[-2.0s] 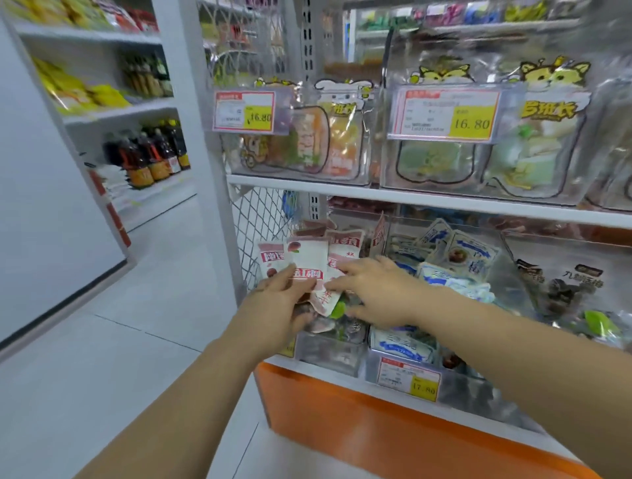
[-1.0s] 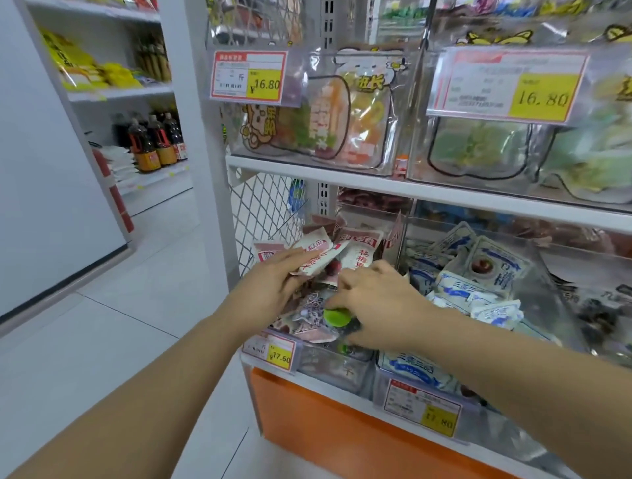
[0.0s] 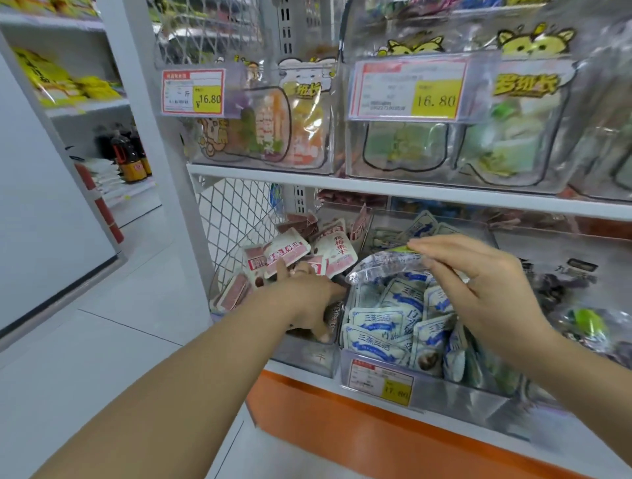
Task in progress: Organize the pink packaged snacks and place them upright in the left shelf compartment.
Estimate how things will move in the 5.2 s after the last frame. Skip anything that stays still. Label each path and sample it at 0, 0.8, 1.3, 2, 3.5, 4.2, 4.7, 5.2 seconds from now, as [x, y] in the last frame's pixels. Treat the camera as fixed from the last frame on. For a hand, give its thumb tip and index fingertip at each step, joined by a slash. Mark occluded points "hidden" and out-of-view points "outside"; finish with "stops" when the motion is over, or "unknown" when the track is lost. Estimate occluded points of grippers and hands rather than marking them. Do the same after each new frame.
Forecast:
clear dried plum packet with green fruit print: [385, 265] [396, 283] [555, 391] [559, 323] hidden hidden hidden hidden
clear dried fruit packet with brown label: hidden [328, 278] [491, 358] [547, 302] hidden hidden hidden hidden
clear dried plum packet with green fruit print: hidden hidden hidden hidden [333, 253] [337, 248] [337, 250] [334, 236]
left hand: [329, 339]/[337, 301] [318, 276]/[322, 280] [480, 327]/[504, 317] [343, 296]/[360, 295] [300, 273]/[309, 234] [310, 284]/[318, 246] [318, 285]/[320, 245] [324, 285]/[324, 244]
right hand: [425, 259]/[407, 241] [420, 267]/[405, 258] [554, 344]/[533, 339] [572, 293]/[565, 291] [335, 237]/[334, 217] [347, 242]/[348, 234] [341, 242]/[351, 241] [362, 225]/[349, 220]

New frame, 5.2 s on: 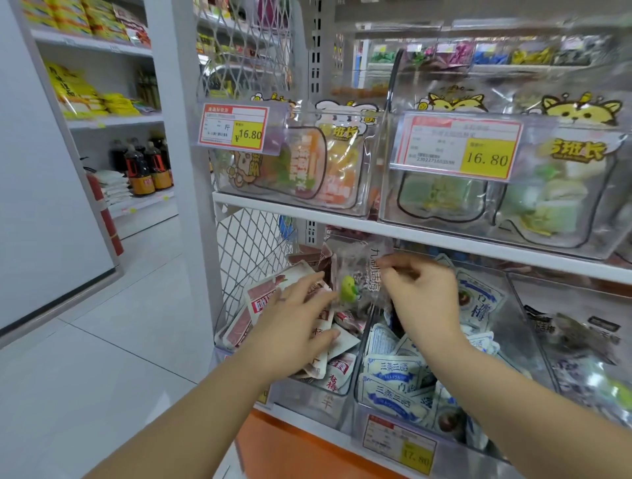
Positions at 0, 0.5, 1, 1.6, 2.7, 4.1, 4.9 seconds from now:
clear dried plum packet with green fruit print: [357, 277] [253, 339] [225, 360] [231, 356] [233, 357] outside [594, 392]
clear packet of dark dried fruit: hidden hidden hidden [288, 375] [300, 377] outside outside
left hand: [340, 327]/[342, 283] [262, 350]/[262, 308] [243, 367]/[231, 338] [242, 367]/[237, 340] [246, 367]/[237, 343] outside [377, 367]/[386, 346]
right hand: [385, 267]/[374, 262] [310, 313]/[302, 289] [303, 379]/[273, 341] [314, 319]/[302, 320] [314, 379]/[306, 370] [622, 432]/[607, 447] [614, 396]/[596, 365]

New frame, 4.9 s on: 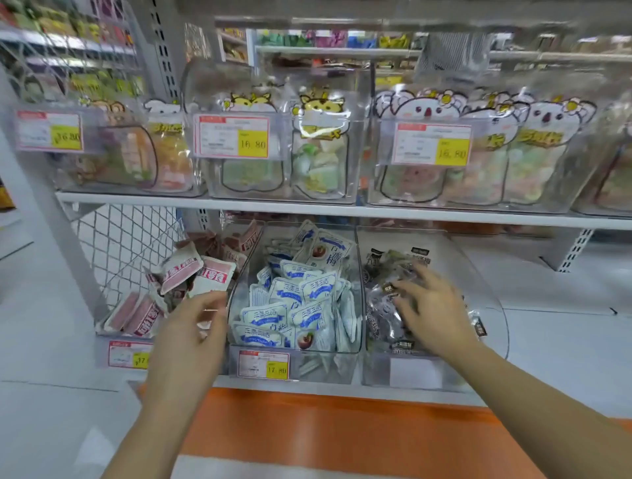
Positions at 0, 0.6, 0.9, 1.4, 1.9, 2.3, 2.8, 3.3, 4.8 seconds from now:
pink and white bayberry snack packet: hidden hidden hidden [190, 266] [203, 253] stops
pink and white bayberry snack packet: hidden hidden hidden hidden hidden hidden [143, 320] [164, 304] [145, 304]
left hand: [224, 309]/[232, 293] [124, 313]/[136, 294] [104, 334]/[113, 313] [138, 325]/[151, 304] [152, 327]/[171, 313] [122, 323]/[125, 288] [78, 320]/[96, 297] [161, 306]/[157, 280] [157, 314]/[158, 270]
right hand: [399, 293]/[393, 277] [181, 292]/[173, 283] [135, 311]/[149, 292] [181, 312]/[185, 301] [155, 303]/[169, 301] [129, 315]/[148, 319] [141, 323]/[132, 317] [171, 284]/[153, 281] [165, 275]/[151, 271]

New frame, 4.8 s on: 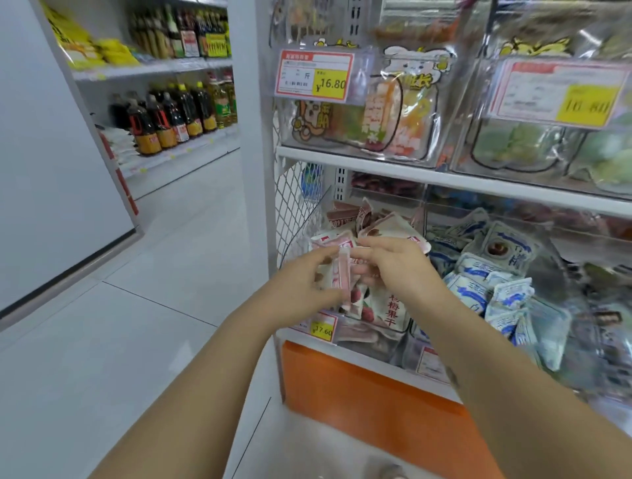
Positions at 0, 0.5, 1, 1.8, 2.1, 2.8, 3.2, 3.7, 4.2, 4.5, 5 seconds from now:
pink and white bayberry snack packet: [343, 277] [338, 265] [324, 219] [324, 266] [322, 275] hidden hidden hidden hidden hidden hidden
pink and white bayberry snack packet: hidden hidden [345, 279] [345, 279] [345, 279] [345, 279] [345, 279] [345, 273] [336, 240] [334, 261] [325, 254]
left hand: [353, 290]/[348, 241] [331, 264]/[328, 258] [314, 225]/[321, 231] [313, 272]/[325, 269] [319, 279]/[327, 277] [317, 266]/[335, 251] [307, 264]/[324, 247] [323, 273]/[336, 256] [311, 266]/[325, 263] [307, 267]/[324, 264] [323, 267]/[330, 235]
right hand: [361, 249]/[346, 242] [356, 265]/[344, 258] [324, 200]/[334, 210] [325, 250]/[325, 264] [316, 257]/[336, 269] [340, 237]/[341, 243] [336, 239]/[321, 229] [366, 256]/[350, 261] [339, 232]/[332, 223] [345, 262]/[342, 257] [326, 269]/[327, 277]

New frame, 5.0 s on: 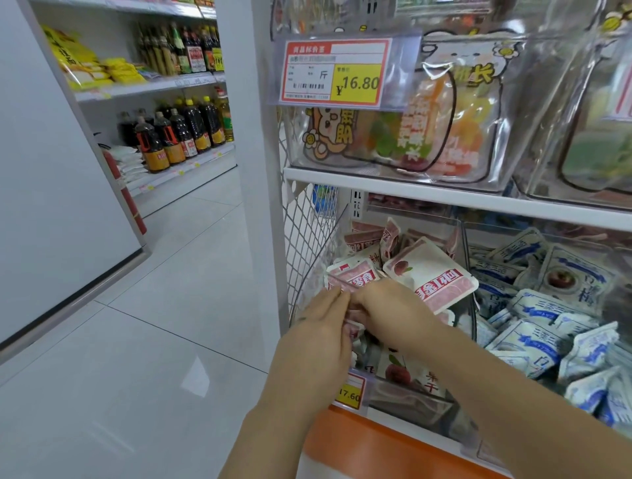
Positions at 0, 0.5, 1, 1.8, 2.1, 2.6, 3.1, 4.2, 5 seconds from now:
pink and white bayberry snack packet: hidden hidden hidden hidden hidden hidden [377, 297] [310, 290] [321, 287]
pink and white bayberry snack packet: [412, 372] [412, 372] [412, 372] [412, 372] [412, 372] [414, 352] hidden hidden hidden
pink and white bayberry snack packet: [349, 296] [356, 316] hidden hidden hidden hidden hidden hidden hidden
pink and white bayberry snack packet: [357, 274] [344, 280] [356, 286] [350, 284] [366, 309] [349, 287] stops
left hand: [347, 312]/[353, 271] [350, 313]/[355, 284] [355, 320]/[359, 292] [356, 319]/[361, 284] [363, 322]/[362, 273] [357, 315]/[374, 280] [383, 303]/[381, 279] [318, 293]/[311, 278] [329, 293]/[324, 284]
right hand: [349, 309]/[350, 319] [359, 295]/[363, 307] [364, 283]/[356, 273] [365, 287]/[365, 290] [375, 301]/[358, 306] [410, 340]/[417, 314] [383, 276]/[389, 281] [414, 345]/[408, 349] [419, 280]/[406, 253]

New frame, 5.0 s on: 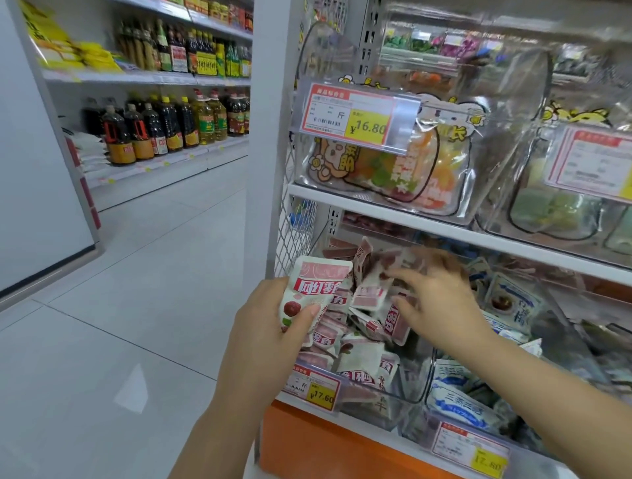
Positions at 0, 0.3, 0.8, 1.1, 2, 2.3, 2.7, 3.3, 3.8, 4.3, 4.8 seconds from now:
pink and white bayberry snack packet: [313, 293] [317, 294] [308, 295] [311, 295] [314, 281] [310, 291] [319, 293] [373, 340] [359, 349] [354, 349] [323, 315]
pink and white bayberry snack packet: [359, 362] [359, 362] [359, 367] [358, 366] [367, 370] [363, 363] [371, 381] [376, 383] stops
left hand: [319, 300]/[316, 291] [322, 301]/[318, 293] [315, 300]/[311, 285] [320, 299]/[313, 283] [317, 281]/[323, 268] [308, 284]/[311, 266] [317, 287]/[323, 270] [365, 344]/[379, 330] [348, 350]/[367, 343] [341, 350]/[360, 343] [298, 320]/[312, 311]
right hand: [392, 295]/[382, 270] [368, 342]/[355, 347] [379, 389]/[346, 342] [365, 381]/[341, 352] [402, 303]/[395, 321] [359, 348]/[355, 331] [369, 356]/[385, 362] [399, 282]/[384, 287] [372, 338]/[368, 353] [385, 351]/[366, 338] [390, 383]/[357, 343]

